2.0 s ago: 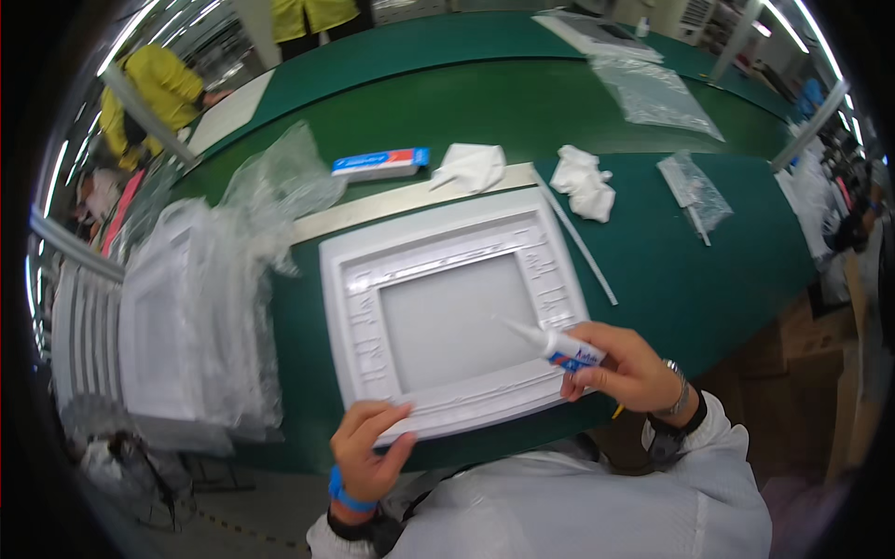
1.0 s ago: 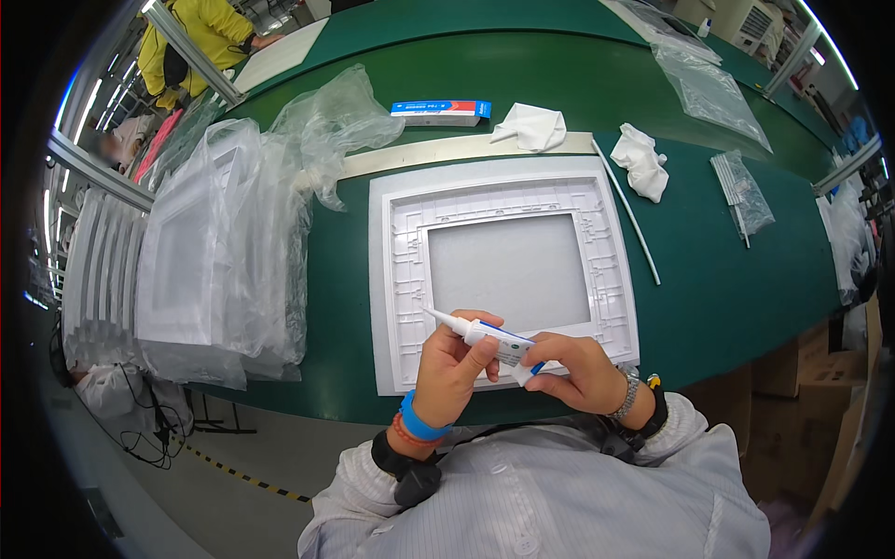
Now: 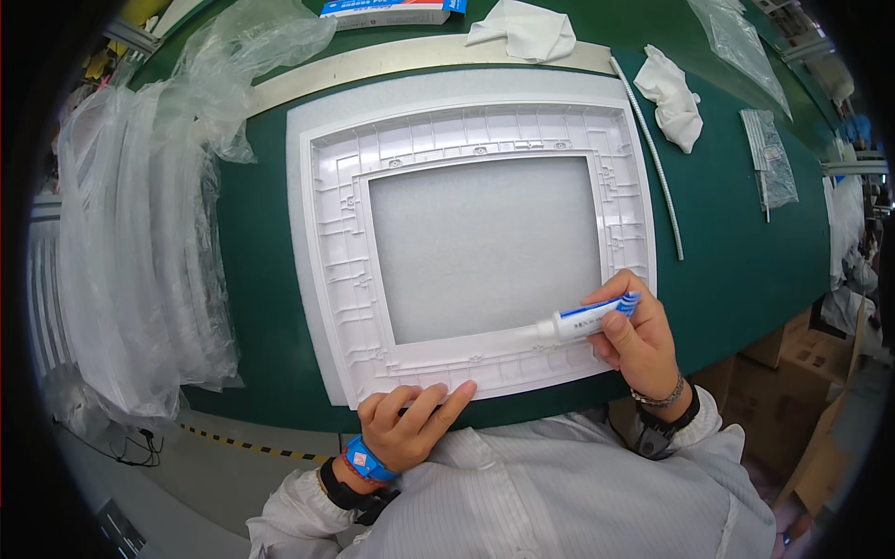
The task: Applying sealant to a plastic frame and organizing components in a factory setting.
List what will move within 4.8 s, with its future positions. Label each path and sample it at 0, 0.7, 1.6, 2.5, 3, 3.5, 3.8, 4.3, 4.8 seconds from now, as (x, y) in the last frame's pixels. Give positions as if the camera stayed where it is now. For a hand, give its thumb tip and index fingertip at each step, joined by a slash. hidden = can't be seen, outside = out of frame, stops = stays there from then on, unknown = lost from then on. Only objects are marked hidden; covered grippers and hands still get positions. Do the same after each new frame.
white and blue sealant tube: (585, 321) (585, 336) (576, 341) (563, 338) (648, 290) (692, 288) (681, 267) (667, 265) (661, 267)
left hand: (443, 405)/(459, 390) (446, 414)/(467, 398) (456, 420)/(468, 399) (451, 414)/(466, 396) (441, 405)/(465, 387) (444, 402)/(459, 384) (448, 402)/(461, 384) (454, 405)/(464, 385) unknown
right hand: (609, 313)/(592, 308) (595, 323)/(588, 324) (577, 344)/(582, 334) (561, 328)/(578, 337) (681, 249)/(658, 274) (683, 322)/(704, 283) (673, 292)/(691, 261) (659, 288)/(680, 260) (656, 287)/(676, 265)

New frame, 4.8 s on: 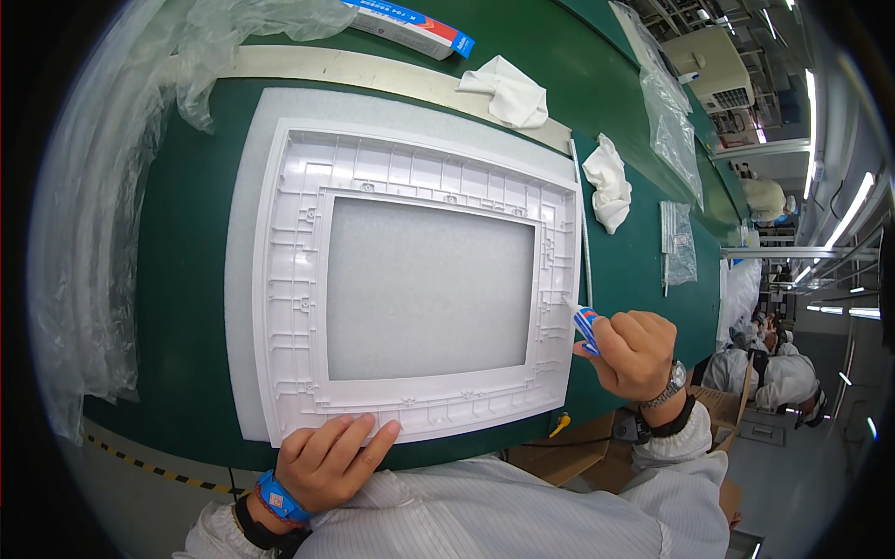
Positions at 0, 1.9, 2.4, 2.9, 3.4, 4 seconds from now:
white and blue sealant tube: (586, 328) (505, 203) (507, 204) (518, 225) (550, 344) (414, 324)
right hand: (579, 345)/(601, 328) (525, 218)/(511, 181) (525, 221)/(512, 184) (527, 251)/(511, 219) (605, 344)/(557, 323) (449, 315)/(413, 286)

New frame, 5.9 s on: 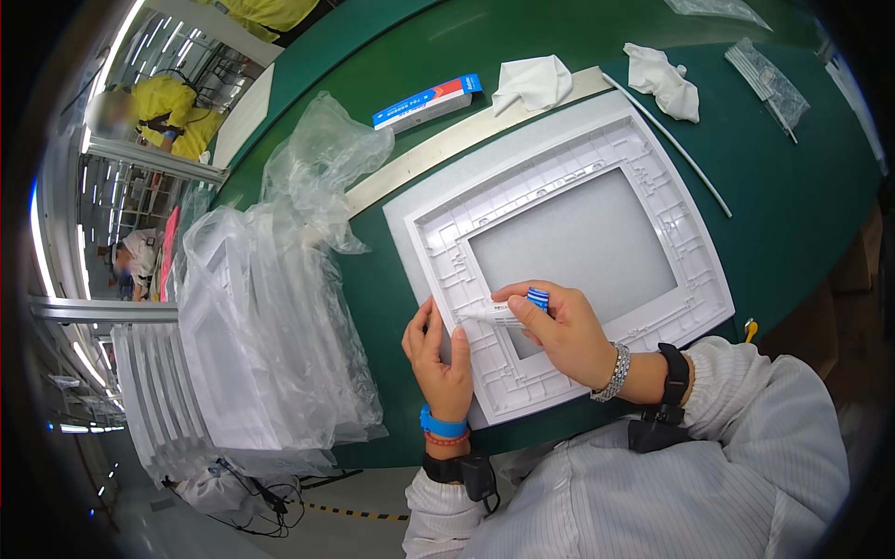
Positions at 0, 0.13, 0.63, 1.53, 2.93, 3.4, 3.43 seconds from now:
white and blue sealant tube: (509, 310) (510, 311) (510, 312) (525, 297) (706, 114) stops
long thin gray strip: (674, 140) (674, 140) (674, 140) (674, 140) (656, 122) (687, 36) (690, 30)
left hand: (461, 334)/(442, 303) (461, 333)/(442, 303) (461, 333)/(441, 304) (437, 328)/(438, 301) (412, 342)/(424, 328) (399, 337)/(409, 322) (395, 337)/(405, 321)
right hand: (515, 301)/(501, 303) (517, 302)/(503, 303) (516, 303)/(502, 307) (543, 280)/(523, 285) (681, 180)/(690, 170) (709, 129)/(702, 117) (716, 129)/(707, 112)

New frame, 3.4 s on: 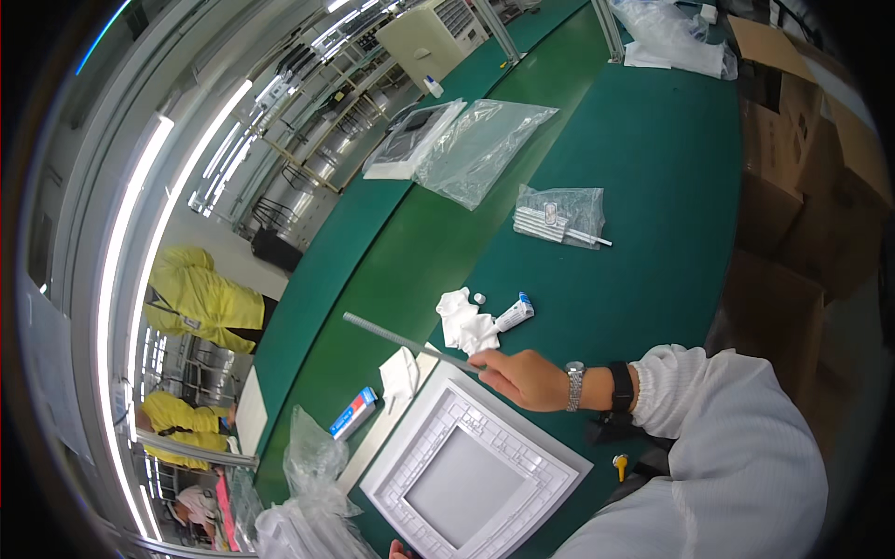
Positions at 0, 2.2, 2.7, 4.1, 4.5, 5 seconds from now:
long thin gray strip: (413, 344) hidden hidden outside outside outside
small clear bag of strips: (559, 217) (549, 224) (555, 222) (554, 211) (542, 223) (564, 221)
right hand: (485, 378)/(477, 366) (562, 220)/(561, 210) (573, 222)/(578, 219) (587, 190)/(594, 196) (574, 209)/(572, 210) (612, 188)/(617, 194)

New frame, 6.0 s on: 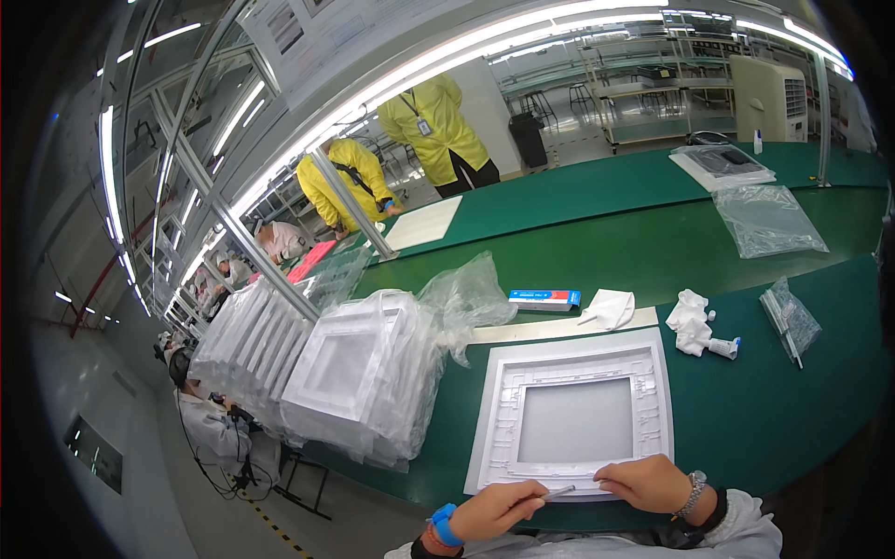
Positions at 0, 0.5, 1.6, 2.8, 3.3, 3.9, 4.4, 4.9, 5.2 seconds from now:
long thin gray strip: (510, 500) (493, 498) (521, 514) (499, 489) (513, 505) (516, 516) (506, 524) (500, 521) (490, 521)
short thin silver strip: (590, 488) (569, 488) (566, 497) (560, 480) (561, 502) (561, 514) (550, 524) (547, 518) (536, 516)
left hand: (540, 503)/(545, 499) (527, 504)/(541, 493) (531, 517)/(543, 520) (522, 492)/(515, 488) (523, 514)/(524, 504) (521, 525)/(522, 519) (515, 528)/(521, 529) (513, 525)/(517, 525) (501, 525)/(506, 525)
right hand: (605, 486)/(601, 479) (605, 487)/(608, 479) (593, 487)/(594, 489) (598, 475)/(593, 472) (596, 493)/(601, 502) (595, 505)/(597, 513) (686, 400)/(689, 413) (603, 377)/(610, 374) (592, 366)/(598, 363)

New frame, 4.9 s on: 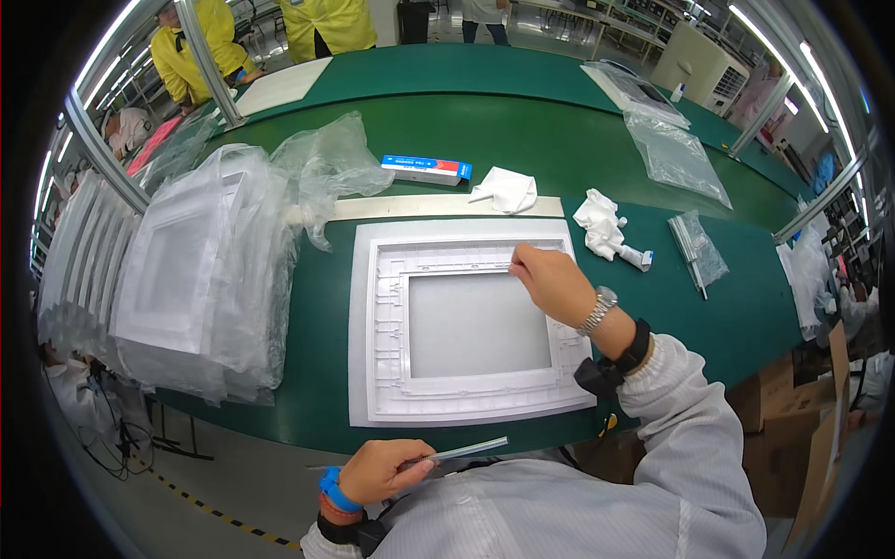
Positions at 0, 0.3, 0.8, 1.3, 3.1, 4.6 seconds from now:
long thin gray strip: (413, 460) (400, 462) (409, 454) (423, 463) (441, 466) hidden
short thin silver strip: (468, 449) (454, 447) (449, 444) (468, 456) (476, 459) hidden
left hand: (431, 464)/(433, 460) (416, 465)/(419, 462) (420, 461)/(423, 456) (431, 470)/(436, 464) (439, 476)/(450, 470) (431, 476)/(441, 475)
right hand: (513, 269)/(522, 267) (488, 254)/(495, 251) (478, 436)/(493, 425) (503, 452)/(514, 459) (500, 451)/(510, 454) (473, 450)/(482, 447)

